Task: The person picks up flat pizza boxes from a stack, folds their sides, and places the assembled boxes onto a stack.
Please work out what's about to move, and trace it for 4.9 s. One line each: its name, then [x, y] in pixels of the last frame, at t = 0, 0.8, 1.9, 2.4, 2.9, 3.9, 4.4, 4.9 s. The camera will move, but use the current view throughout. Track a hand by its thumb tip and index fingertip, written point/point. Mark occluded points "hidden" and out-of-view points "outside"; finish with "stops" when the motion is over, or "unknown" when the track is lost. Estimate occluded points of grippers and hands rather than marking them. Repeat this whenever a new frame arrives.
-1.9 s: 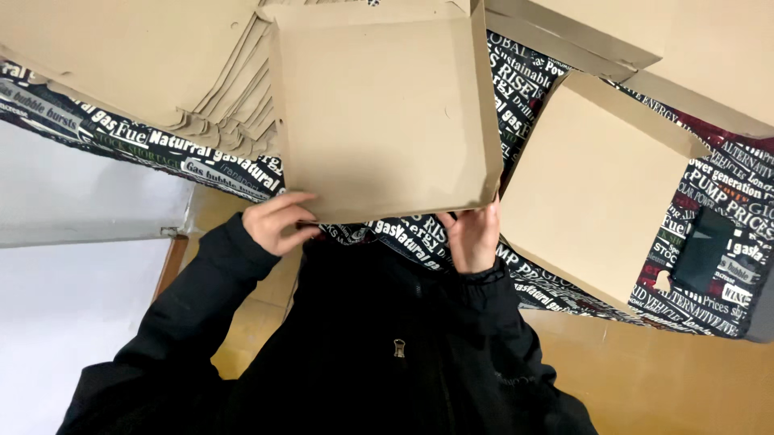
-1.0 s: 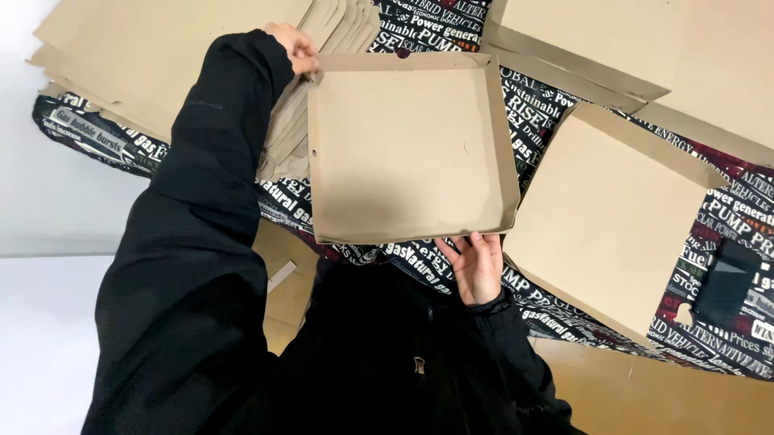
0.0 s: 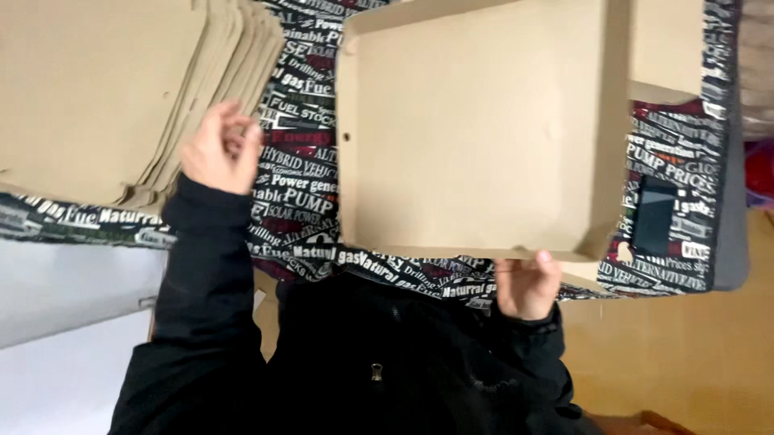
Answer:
brown cardboard pizza box lid: [481, 130] [762, 198] [452, 145] [453, 150] [450, 153] [441, 154] [438, 152] [432, 158]
brown cardboard pizza box base: [583, 275] [491, 170] hidden hidden hidden [435, 53] [410, 47] hidden
left hand: [259, 127]/[237, 104] [407, 237]/[400, 232] [381, 225]/[378, 209] [371, 230]/[343, 172] [360, 79]/[354, 66] [389, 80]/[373, 67] [396, 69]/[375, 48] [386, 65]/[387, 57]
right hand: [535, 257]/[536, 236] [772, 343]/outside [398, 217]/[392, 187] [390, 229]/[382, 196] [510, 230]/[555, 211] [482, 242]/[535, 187] stops

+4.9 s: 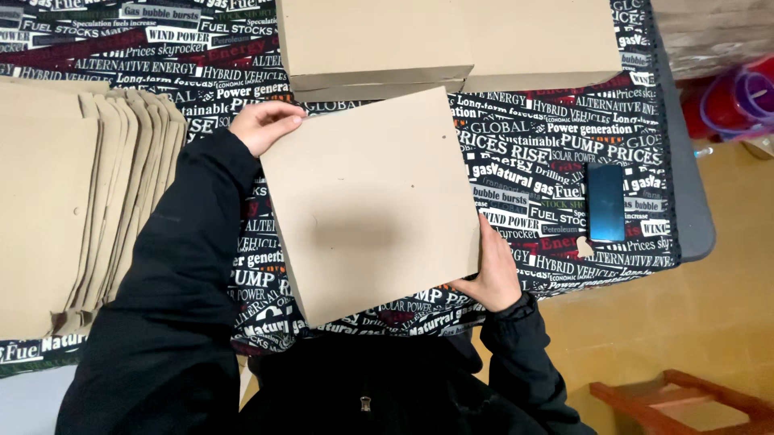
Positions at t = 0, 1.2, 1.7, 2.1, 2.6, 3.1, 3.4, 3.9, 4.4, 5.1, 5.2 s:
brown cardboard pizza box lid: [370, 205] [493, 142] [604, 58] [571, 11] outside outside stops
brown cardboard pizza box lid: [36, 211] [36, 211] [36, 211] [36, 211] [36, 211] [36, 211] [36, 211] [36, 211] [35, 212] [184, 196] [253, 211]
left hand: [302, 121]/[303, 112] [397, 40]/[405, 57] [601, 241]/[607, 185] [492, 389]/[525, 398] outside outside outside [88, 262]/[82, 264] [104, 256]/[77, 249] [219, 324]/[221, 321] [274, 340]/[273, 331]
right hand: [440, 280]/[479, 211] [536, 239]/[551, 215] [621, 132]/[622, 124] [598, 67]/[608, 85] [594, 50]/[605, 84] [561, 78]/[585, 71] [460, 155]/[480, 133] [442, 210]/[442, 197] [439, 210]/[438, 198] [433, 241]/[434, 227] [405, 276]/[410, 252]

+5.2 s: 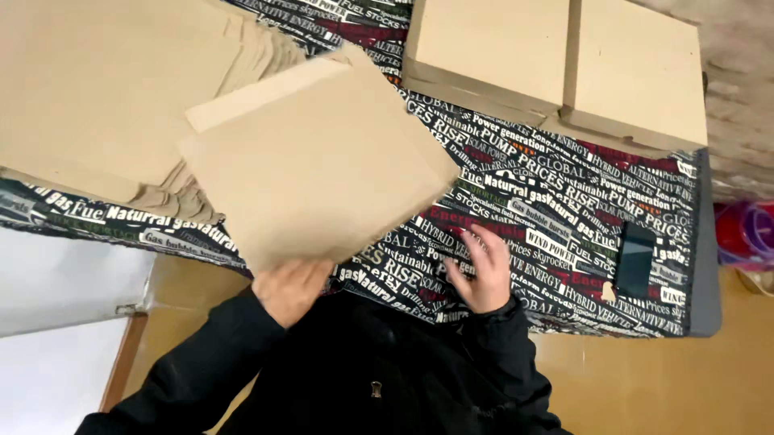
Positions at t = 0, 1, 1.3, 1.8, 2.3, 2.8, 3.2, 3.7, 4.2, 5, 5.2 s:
brown cardboard pizza box lid: [317, 163] [426, 199] [422, 202] [424, 202] [430, 199] [443, 200] [440, 206] [426, 204] stops
left hand: [328, 262]/[326, 257] [344, 271]/[339, 262] [346, 271]/[344, 269] [343, 275]/[342, 272] [354, 262]/[364, 257] [362, 261]/[369, 256] [347, 240]/[348, 237] [338, 196]/[340, 191] [413, 321]/[418, 292] [399, 301]/[383, 289] [400, 301]/[382, 289]
right hand: [449, 254]/[466, 230] [449, 291]/[446, 289] [451, 289]/[451, 285] [455, 287]/[453, 279] [452, 291]/[447, 284] [447, 289]/[442, 283] [470, 303]/[469, 285] [469, 295]/[463, 280] [447, 294]/[453, 284] [543, 265]/[542, 260] [549, 271]/[544, 257]

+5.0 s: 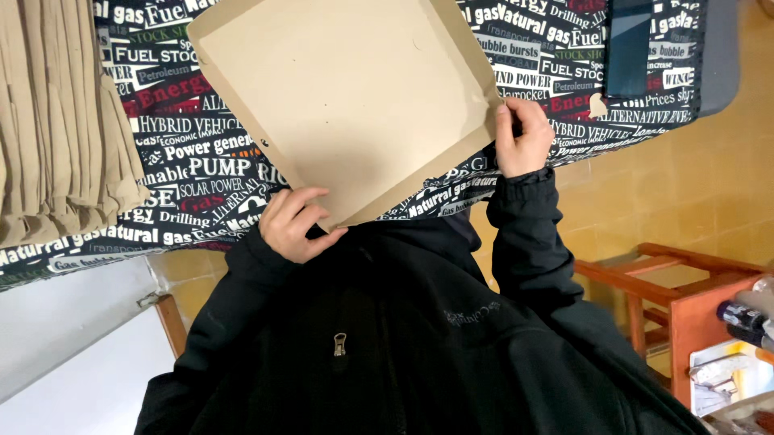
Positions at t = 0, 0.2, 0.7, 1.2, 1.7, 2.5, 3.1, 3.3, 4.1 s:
brown cardboard pizza box lid: [348, 91] [348, 90] [349, 90] [344, 87] [339, 82] [344, 80] [343, 78] [338, 75] [336, 75]
left hand: [345, 224]/[323, 217] [346, 224]/[323, 218] [344, 223]/[324, 217] [339, 226]/[324, 217] [332, 222]/[323, 218] [329, 213]/[327, 211] stops
right hand: [503, 108]/[500, 102] [512, 112]/[502, 97] [509, 103]/[506, 89] [497, 103]/[498, 90] [488, 101]/[492, 92] [507, 105]/[502, 99] [504, 104]/[501, 96] [498, 102]/[497, 95] [480, 108]/[489, 95]

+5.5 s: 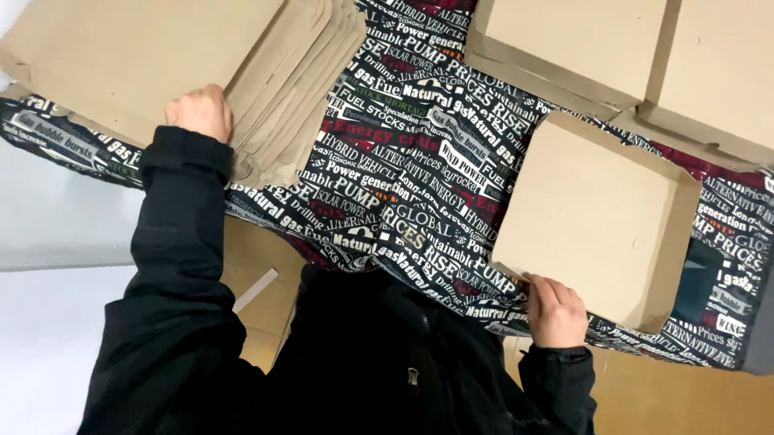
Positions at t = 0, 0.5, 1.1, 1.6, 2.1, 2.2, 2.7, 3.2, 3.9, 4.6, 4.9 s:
brown cardboard pizza box lid: [595, 220] [600, 214] [600, 214] [600, 214] [600, 214] [600, 214] [600, 214] [606, 215] [626, 215] stops
brown cardboard pizza box base: [139, 51] [177, 86] [378, 116] [402, 161] [397, 153] [399, 154] [419, 160] [423, 148] [440, 193] [409, 185] [405, 185]
left hand: [223, 104]/[217, 111] [244, 140]/[248, 143] [360, 225]/[367, 214] [333, 269]/[332, 246] [327, 266]/[322, 263] [334, 263]/[329, 260] [352, 263]/[349, 257] [343, 249]/[342, 248] [335, 263]/[334, 265] [311, 256]/[319, 259] [315, 256]/[317, 258]
right hand: [530, 287]/[529, 277] [454, 273]/[457, 255] [439, 267]/[459, 241] [430, 254]/[436, 246] [432, 245]/[438, 240] [432, 247]/[437, 242] [433, 252]/[438, 246] [525, 282]/[553, 269] [528, 217]/[533, 203] [381, 79]/[378, 66] [377, 74]/[375, 76]

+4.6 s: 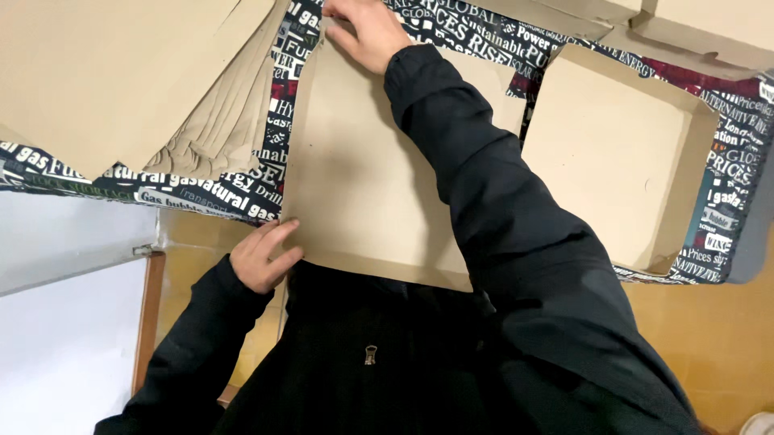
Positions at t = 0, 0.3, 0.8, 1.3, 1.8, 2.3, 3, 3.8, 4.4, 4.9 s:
brown cardboard pizza box lid: [619, 157] [619, 157] [619, 157] [619, 157] [619, 157] [608, 158] [700, 165] [687, 132] [661, 98] [553, 111]
brown cardboard pizza box base: [381, 163] [379, 165] [381, 168] [388, 170] [401, 156] [402, 104] [470, 129] [474, 121] [655, 160] [655, 160]
left hand: [287, 249]/[296, 251] [291, 250]/[294, 251] [294, 249]/[295, 249] [303, 246]/[301, 246] [296, 243]/[290, 238] [299, 222]/[293, 224] [374, 207]/[365, 208] [384, 210]/[366, 157] [732, 234]/outside [585, 195]/[596, 166]
right hand: [329, 27]/[322, 11] [324, 22]/[321, 23] [326, 35]/[312, 38] [337, 49]/[307, 37] [689, 187]/[674, 183] [628, 259]/[603, 274] [678, 271]/[694, 257] [638, 219]/[699, 207] [580, 220]/[652, 196] [523, 205]/[590, 181]

